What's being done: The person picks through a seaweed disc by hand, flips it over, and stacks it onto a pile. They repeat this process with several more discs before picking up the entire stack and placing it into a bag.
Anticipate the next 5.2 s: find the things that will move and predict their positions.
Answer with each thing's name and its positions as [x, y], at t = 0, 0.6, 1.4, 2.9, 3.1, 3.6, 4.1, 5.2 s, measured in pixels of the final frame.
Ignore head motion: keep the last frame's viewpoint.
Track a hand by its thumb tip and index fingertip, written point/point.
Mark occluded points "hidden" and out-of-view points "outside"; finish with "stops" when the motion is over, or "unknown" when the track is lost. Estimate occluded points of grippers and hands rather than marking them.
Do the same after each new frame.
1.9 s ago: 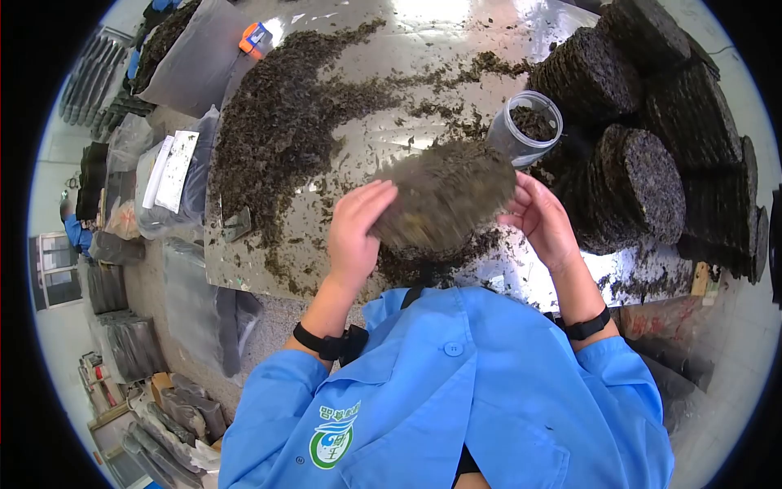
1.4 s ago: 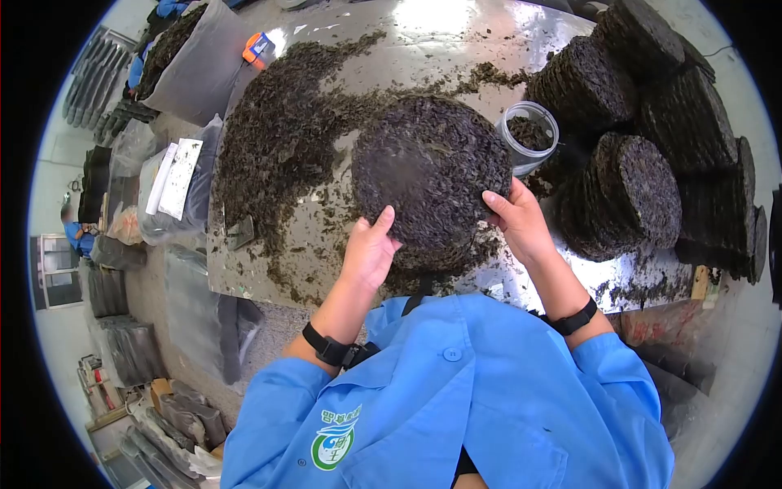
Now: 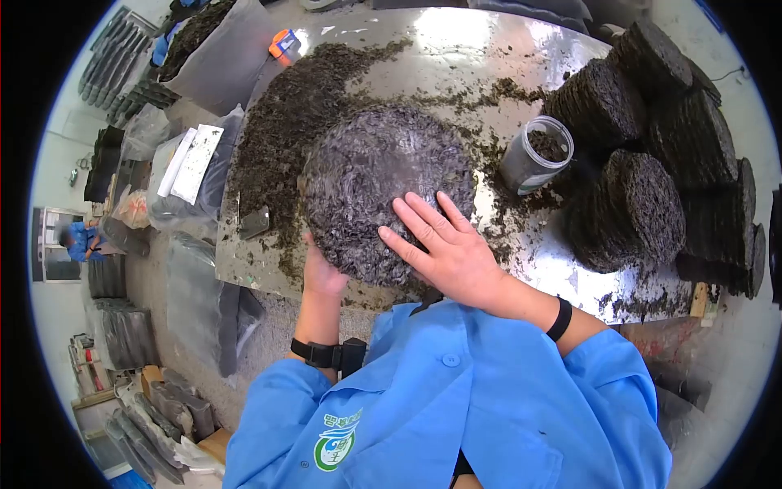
round dried seaweed disc: [390, 193] [328, 209] [395, 212] [572, 102] [593, 128] [665, 187] [667, 193] hidden
round dried seaweed disc: hidden hidden hidden [412, 201] [404, 209] [458, 181] [458, 188] [663, 190]
left hand: [301, 234]/[339, 201] [272, 242]/[313, 212] [331, 280]/[355, 232] [334, 217]/[366, 187] [336, 229]/[360, 203] [359, 198]/[400, 169] [361, 211]/[399, 182] [367, 199]/[406, 172]
right hand: [423, 256]/[388, 226] [366, 306]/[323, 254] [419, 229]/[424, 216] [612, 154]/[607, 135] [634, 175]/[629, 157] [675, 213]/[701, 189] [484, 289]/[469, 221] [687, 210]/[721, 192]

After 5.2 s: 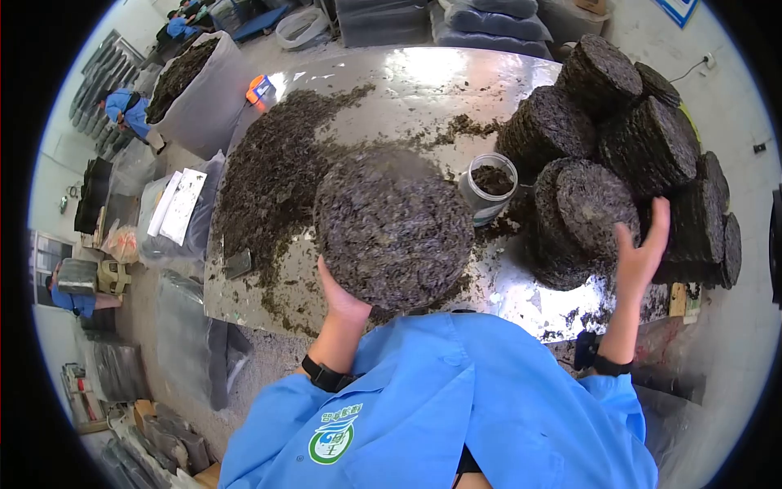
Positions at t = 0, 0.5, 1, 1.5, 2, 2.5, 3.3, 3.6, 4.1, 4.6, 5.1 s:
round dried seaweed disc: [395, 229] [392, 225] [417, 184] [566, 160] [571, 164] [580, 178] [584, 176] [584, 176] hidden hidden hidden
round dried seaweed disc: hidden hidden hidden [435, 206] [429, 204] [428, 202] [495, 140] [474, 161] [574, 152] [588, 178] [588, 178]
round dried seaweed disc: hidden hidden hidden hidden hidden hidden [376, 199] [348, 212] [368, 206] [399, 202] [400, 208]
left hand: [323, 246]/[355, 222] [322, 255]/[352, 228] [361, 233]/[381, 216] [373, 214]/[391, 204] [362, 214]/[381, 203] [358, 215]/[378, 202] [322, 237]/[335, 214] [303, 252]/[314, 229] [310, 253]/[325, 227] [343, 256]/[366, 221] [363, 276]/[371, 227]
right hand: [623, 223]/[659, 199] [416, 314]/[395, 264] [467, 225]/[455, 195] [599, 193]/[594, 184] [610, 193]/[607, 183] [617, 193]/[631, 189] [517, 194]/[519, 180] [520, 204]/[525, 184] [622, 186]/[625, 171] [422, 291]/[419, 217] [419, 295]/[411, 225]

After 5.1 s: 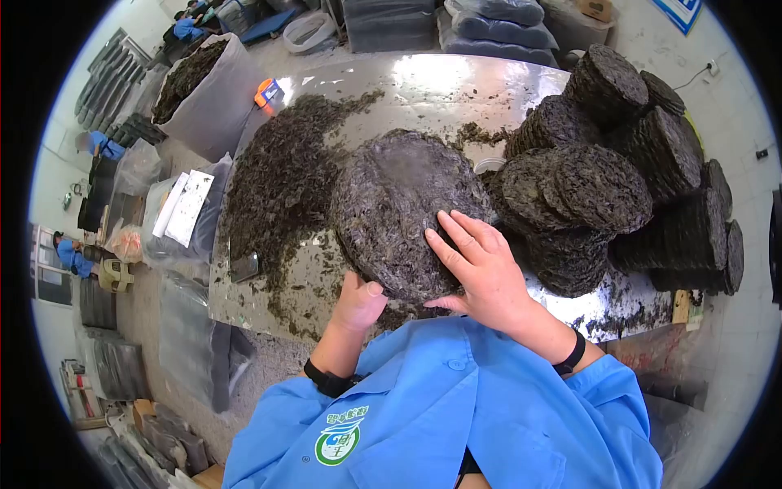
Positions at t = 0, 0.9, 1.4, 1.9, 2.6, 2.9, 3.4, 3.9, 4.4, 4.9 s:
round dried seaweed disc: [413, 215] [519, 154] [508, 167] [576, 162] [602, 184] stops
round dried seaweed disc: hidden [367, 222] [361, 223] [372, 220] [413, 225] [411, 220] [426, 208] [437, 192] [458, 142] [443, 161]
round dried seaweed disc: hidden hidden hidden hidden hidden hidden hidden hidden [403, 191] [362, 209]
left hand: [381, 283]/[387, 234] [304, 262]/[327, 230] [293, 254]/[317, 224] [299, 252]/[325, 220] [326, 257]/[361, 223] [327, 256]/[365, 218] [352, 249]/[373, 214] [390, 221]/[398, 202] [363, 226]/[372, 198] [340, 249]/[349, 212]
right hand: [435, 303]/[429, 234] [577, 187]/[571, 176] [575, 199]/[569, 188] [634, 197]/[626, 186] [434, 316]/[423, 244] unknown

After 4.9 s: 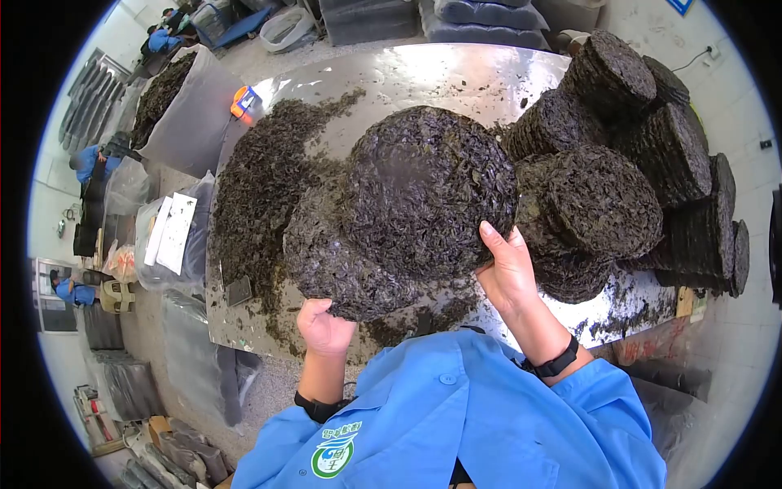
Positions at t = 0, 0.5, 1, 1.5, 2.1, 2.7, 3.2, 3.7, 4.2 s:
round dried seaweed disc: [430, 192] [527, 174] [590, 212] [590, 212] [590, 212] [590, 212] [590, 212] [590, 212] hidden
round dried seaweed disc: [342, 254] [363, 255] [378, 258] [371, 279] [460, 193] [462, 205] [412, 242] [431, 241] [628, 152]
left hand: [323, 303]/[329, 258] [325, 322]/[326, 270] [334, 333]/[341, 274] [331, 353]/[354, 282] [289, 304]/[287, 275] [283, 308]/[279, 276] [448, 328]/[439, 270] [351, 301]/[311, 250] [480, 238]/[480, 217]
right hand: [483, 221]/[485, 205] [579, 211]/[593, 183] [449, 338]/[440, 280] [411, 350]/[381, 307] [513, 241]/[518, 213] [521, 245]/[522, 220] [480, 265]/[465, 249] [489, 278]/[481, 249] [679, 171]/[689, 135]

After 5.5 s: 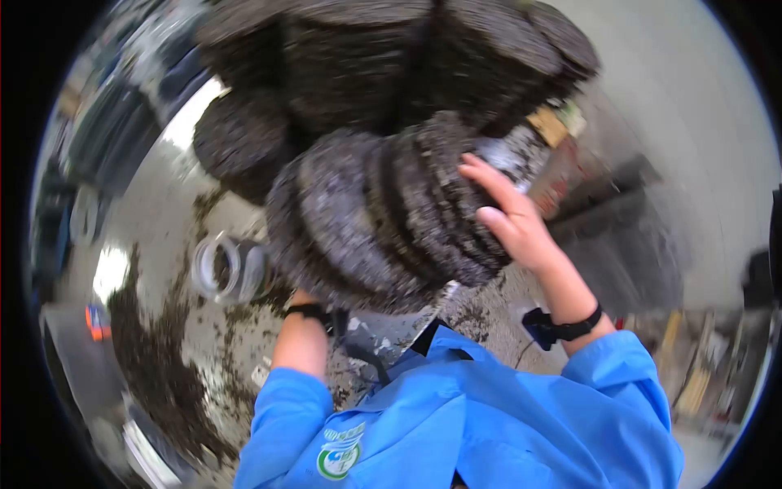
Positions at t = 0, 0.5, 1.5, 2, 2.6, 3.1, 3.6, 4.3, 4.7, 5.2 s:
tall stack of seaweed discs: [389, 218] [532, 287] [332, 328] [344, 317] [333, 323] [349, 307] [351, 308] [374, 247] [380, 238] [366, 241]
right hand: [477, 213]/[465, 170] [537, 310]/[537, 251] [420, 245]/[400, 251] [448, 188]/[434, 210] [426, 185]/[401, 197] [407, 205]/[397, 214] [405, 211]/[390, 226] [401, 132]/[399, 132] [402, 208]/[399, 201] [386, 202]/[388, 199]

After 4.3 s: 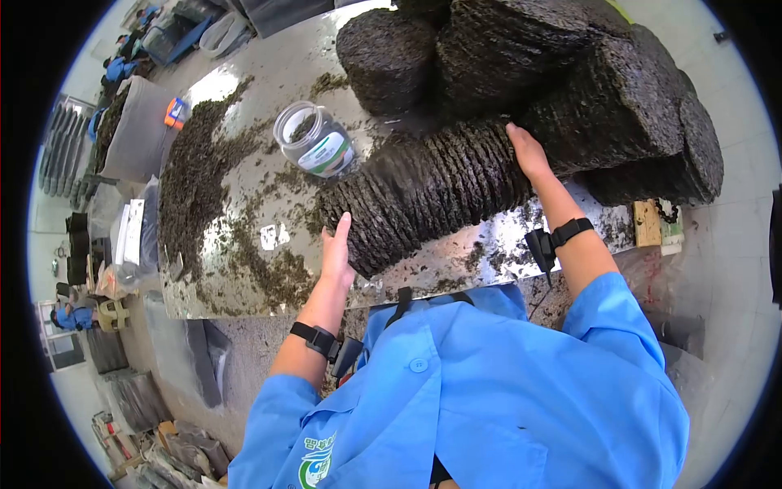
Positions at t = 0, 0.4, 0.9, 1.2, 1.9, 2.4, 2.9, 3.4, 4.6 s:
tall stack of seaweed discs: [425, 196] [433, 190] [425, 189] [418, 187] [430, 182] [426, 185] [435, 187] [432, 186] [468, 176]
left hand: [346, 215]/[327, 226] [349, 211]/[336, 219] [350, 214]/[333, 228] [350, 214]/[338, 214] [344, 196]/[324, 208] [345, 197]/[317, 217] [341, 199]/[323, 212] [344, 218]/[332, 220] [335, 220]/[364, 214]
right hand: [511, 124]/[514, 127] [467, 177]/[468, 170] [458, 163]/[461, 163] [303, 105]/[307, 101] [545, 190]/[555, 181] [519, 162]/[516, 161] [531, 154]/[516, 151] [527, 157]/[525, 156] [536, 208]/[544, 128]

